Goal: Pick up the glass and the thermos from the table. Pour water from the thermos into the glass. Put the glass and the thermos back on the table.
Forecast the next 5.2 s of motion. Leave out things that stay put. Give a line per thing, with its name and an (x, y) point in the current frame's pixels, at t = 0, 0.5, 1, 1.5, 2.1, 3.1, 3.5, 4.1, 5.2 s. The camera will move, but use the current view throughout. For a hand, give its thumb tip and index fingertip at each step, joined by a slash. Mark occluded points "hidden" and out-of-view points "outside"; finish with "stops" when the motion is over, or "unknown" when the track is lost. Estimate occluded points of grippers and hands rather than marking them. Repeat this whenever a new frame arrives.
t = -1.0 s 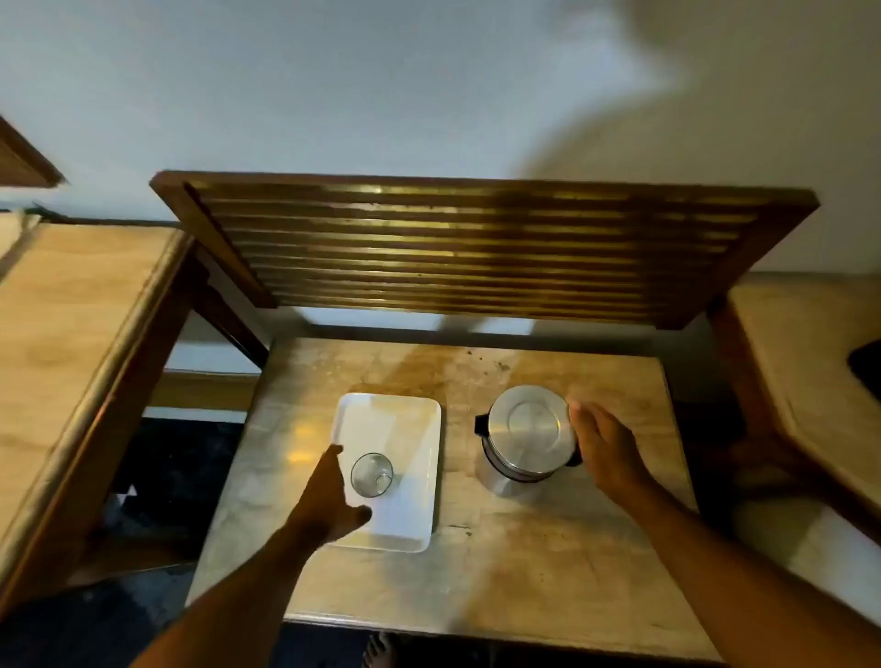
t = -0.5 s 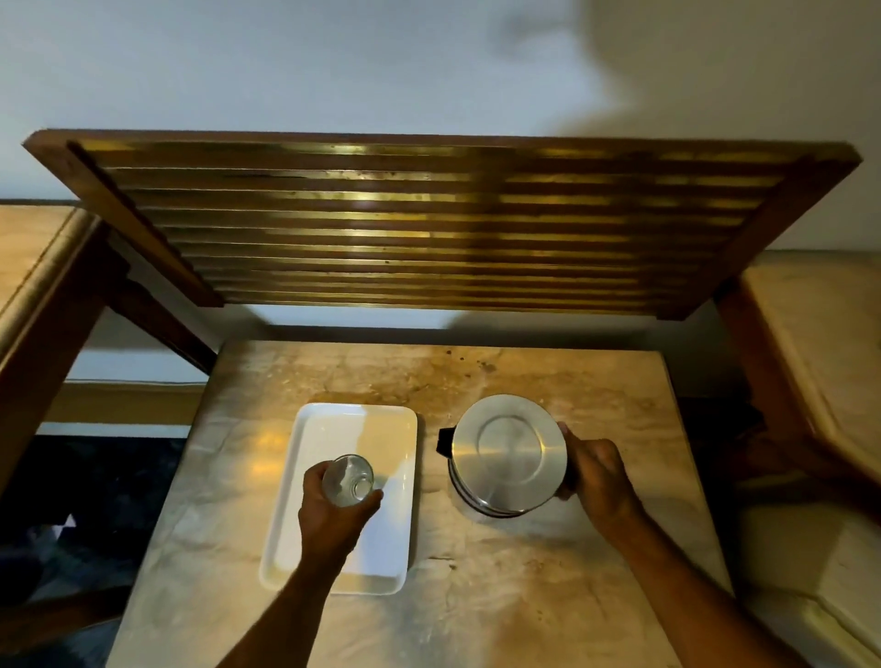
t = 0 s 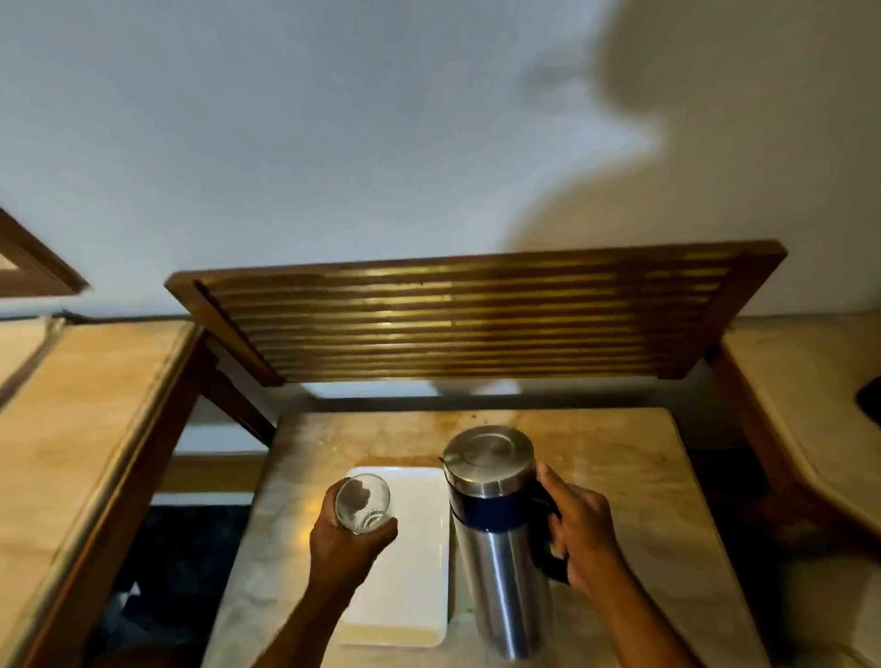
clear drinking glass: (363, 504) (288, 342) outside outside outside outside outside outside (399, 517)
steel thermos with blue handle: (498, 540) (480, 362) hidden hidden hidden hidden hidden hidden (506, 506)
left hand: (394, 533)/(365, 490) (355, 351)/(293, 281) unknown
right hand: (540, 472)/(535, 509) outside/(704, 101) unknown

